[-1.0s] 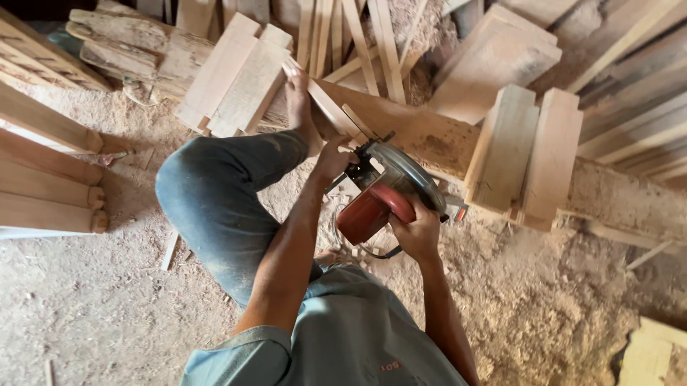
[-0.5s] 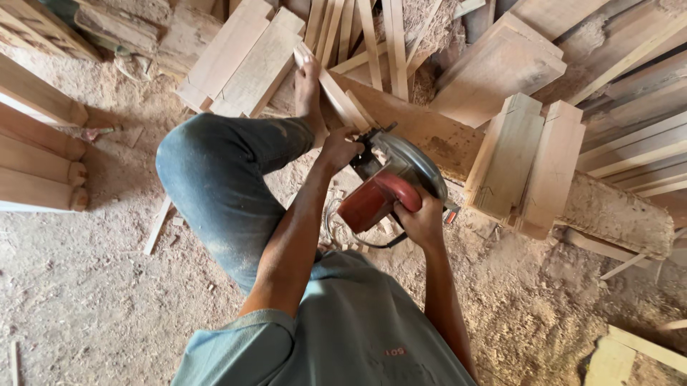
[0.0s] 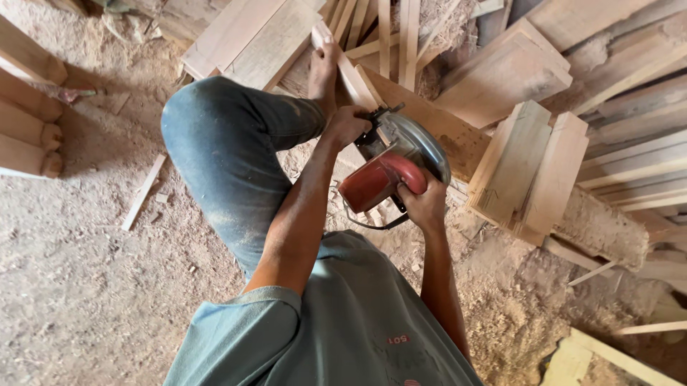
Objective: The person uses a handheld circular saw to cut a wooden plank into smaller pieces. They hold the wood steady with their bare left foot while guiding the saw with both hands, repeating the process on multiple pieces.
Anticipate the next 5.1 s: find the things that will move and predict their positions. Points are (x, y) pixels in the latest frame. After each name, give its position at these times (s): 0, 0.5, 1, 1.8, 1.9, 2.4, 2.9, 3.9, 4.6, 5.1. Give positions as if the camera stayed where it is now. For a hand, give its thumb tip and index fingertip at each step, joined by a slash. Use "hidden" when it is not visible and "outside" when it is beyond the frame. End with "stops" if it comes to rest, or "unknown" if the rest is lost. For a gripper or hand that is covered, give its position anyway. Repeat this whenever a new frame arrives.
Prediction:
red and silver circular saw: (394, 166) (390, 157) (407, 182) (386, 165) (387, 165) (383, 164) (379, 166) (436, 232) (424, 221) (391, 183)
short pale wooden plank: (347, 71) (347, 71) (347, 71) (347, 71) (347, 71) (347, 71) (347, 71) (351, 83) (343, 91) (346, 81)
left hand: (369, 126)/(372, 115) (370, 115)/(372, 106) (383, 144)/(379, 115) (363, 122)/(363, 110) (363, 120)/(364, 108) (363, 120)/(364, 107) (364, 125)/(361, 109) (351, 118)/(352, 121) (345, 118)/(339, 123) (364, 140)/(359, 113)
right hand: (401, 185)/(408, 171) (397, 176)/(403, 162) (412, 205)/(419, 187) (389, 188)/(394, 174) (394, 184)/(397, 169) (387, 189)/(393, 173) (380, 189)/(384, 178) (420, 252)/(424, 238) (420, 243)/(430, 233) (394, 202)/(404, 187)

